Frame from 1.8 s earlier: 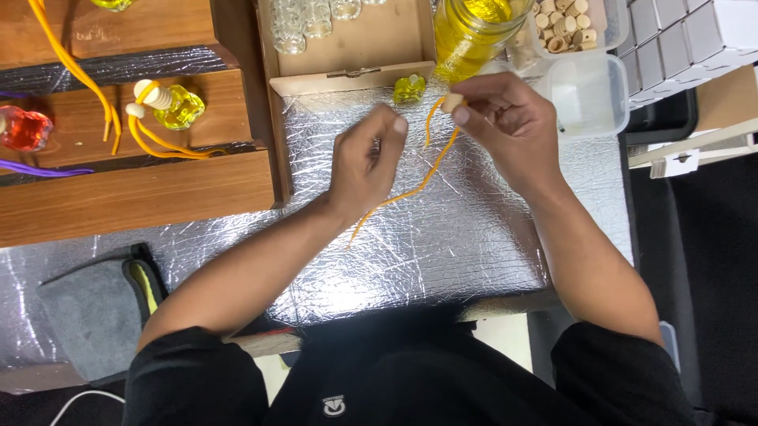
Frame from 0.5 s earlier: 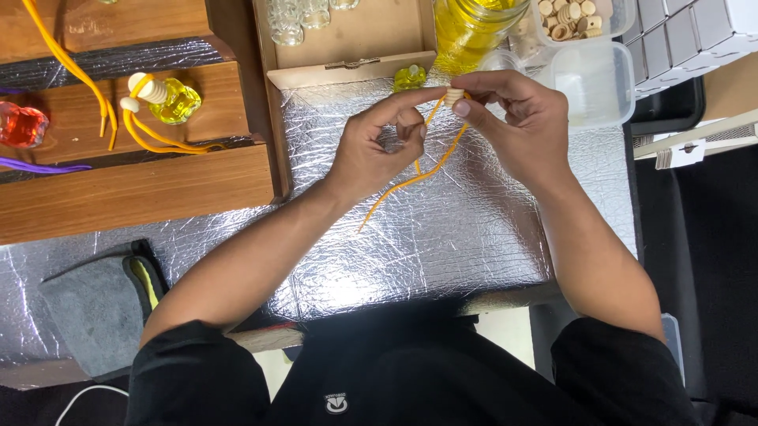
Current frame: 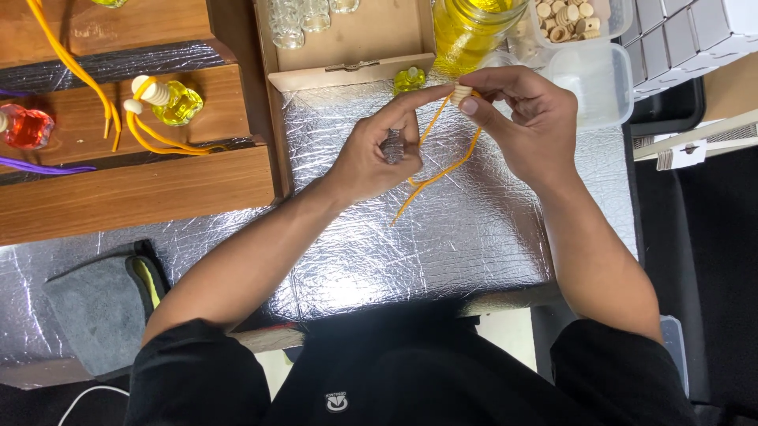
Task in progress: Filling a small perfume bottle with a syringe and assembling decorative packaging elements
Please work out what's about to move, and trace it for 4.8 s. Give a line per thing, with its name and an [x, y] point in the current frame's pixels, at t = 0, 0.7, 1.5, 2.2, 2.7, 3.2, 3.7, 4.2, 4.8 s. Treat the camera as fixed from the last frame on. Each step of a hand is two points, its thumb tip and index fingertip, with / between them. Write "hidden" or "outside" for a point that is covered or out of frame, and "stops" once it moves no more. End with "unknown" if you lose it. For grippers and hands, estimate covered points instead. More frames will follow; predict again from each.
ribbed wooden bottle cap: [462, 95] [449, 103] [431, 143] [444, 121] [462, 101] [478, 84] [471, 88] [469, 95] [462, 96]
orange cord: [444, 173] [436, 178] [416, 182] [421, 169] [444, 175] [444, 187] [444, 182] [441, 189] [441, 189]
left hand: [420, 153]/[440, 89] [425, 133]/[432, 102] [418, 129]/[416, 128] [430, 144]/[444, 101] [444, 187]/[450, 187] [437, 236]/[443, 233] [435, 242]/[433, 243] [430, 249]/[428, 247] [437, 242]/[433, 244]
right hand: [464, 101]/[470, 78] [449, 108]/[455, 88] [435, 154]/[440, 131] [445, 129]/[453, 107] [465, 102]/[471, 84] [478, 88]/[486, 72] [472, 95]/[479, 74] [470, 99]/[475, 79] [464, 102]/[469, 82]

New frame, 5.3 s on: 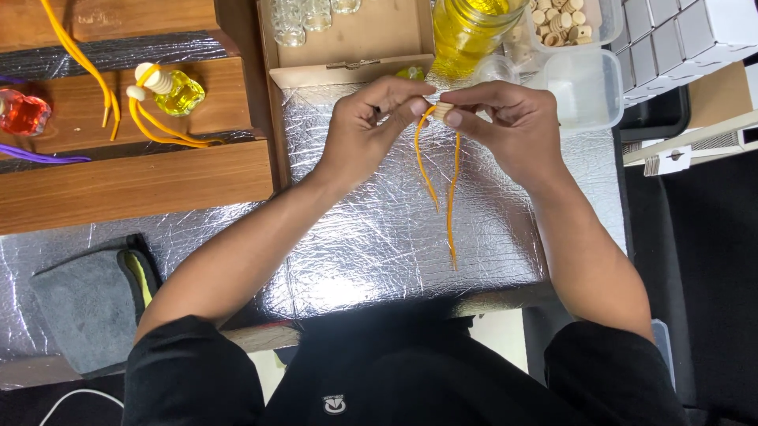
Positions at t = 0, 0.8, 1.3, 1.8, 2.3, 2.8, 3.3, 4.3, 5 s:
ribbed wooden bottle cap: [442, 111] [453, 105] [455, 104] [447, 114] [437, 139] [455, 110] [479, 89] [490, 79] [453, 100]
orange cord: [454, 180] [457, 181] [458, 180] [454, 176] [437, 194] [429, 171] [448, 167] [457, 176] [446, 170]
left hand: [422, 104]/[431, 92] [431, 123]/[439, 97] [429, 132]/[442, 97] [411, 107]/[423, 108] [430, 128]/[437, 122] [444, 153]/[454, 137] [449, 185]/[451, 185] [440, 232]/[443, 228] [425, 114]/[435, 95]
right hand: [447, 116]/[450, 97] [452, 111]/[457, 90] [455, 109]/[460, 89] [447, 120]/[454, 101] [441, 145]/[442, 124] [459, 115]/[467, 100] [480, 96]/[486, 76] [494, 83]/[500, 61] [456, 107]/[460, 88]

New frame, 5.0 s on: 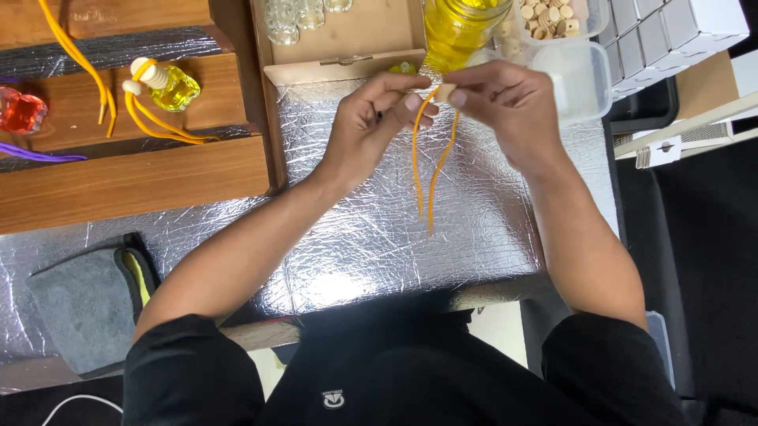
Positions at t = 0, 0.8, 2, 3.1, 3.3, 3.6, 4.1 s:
ribbed wooden bottle cap: [445, 92] [440, 98] [475, 81] [506, 52] [518, 50] [511, 48] [511, 47]
orange cord: [441, 161] [438, 170] [433, 150] [460, 146] [468, 146] stops
left hand: [418, 105]/[428, 87] [422, 112]/[430, 91] [432, 141]/[456, 152] [443, 210]/[439, 206] [442, 220]/[437, 216] [441, 226]/[439, 221] [447, 229]/[434, 227]
right hand: [448, 98]/[452, 80] [444, 102]/[446, 84] [479, 85]/[486, 69] [513, 55]/[513, 42] [527, 48]/[525, 39] [521, 46]/[516, 36] [521, 47]/[516, 31]

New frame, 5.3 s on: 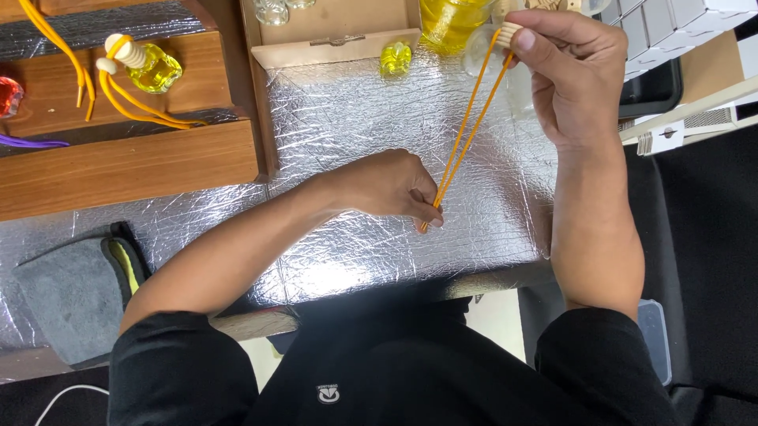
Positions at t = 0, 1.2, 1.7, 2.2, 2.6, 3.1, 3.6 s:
ribbed wooden bottle cap: [508, 35] [442, 75] [448, 65] [441, 71] stops
orange cord: [465, 137] [450, 150] [453, 146] [446, 143] stops
small yellow perfume bottle: [396, 59] [398, 63] [431, 131] [425, 95] [427, 99] [427, 96] [433, 97]
left hand: [440, 225]/[424, 227] [387, 72]/[390, 66] [427, 138]/[426, 108] [422, 105]/[418, 73] [416, 100]/[418, 73] [423, 112]/[404, 82] [427, 114]/[425, 85]
right hand: [513, 36]/[514, 14] [445, 78]/[445, 59] [450, 69]/[455, 50] [445, 77]/[448, 53] [443, 82]/[446, 58] stops

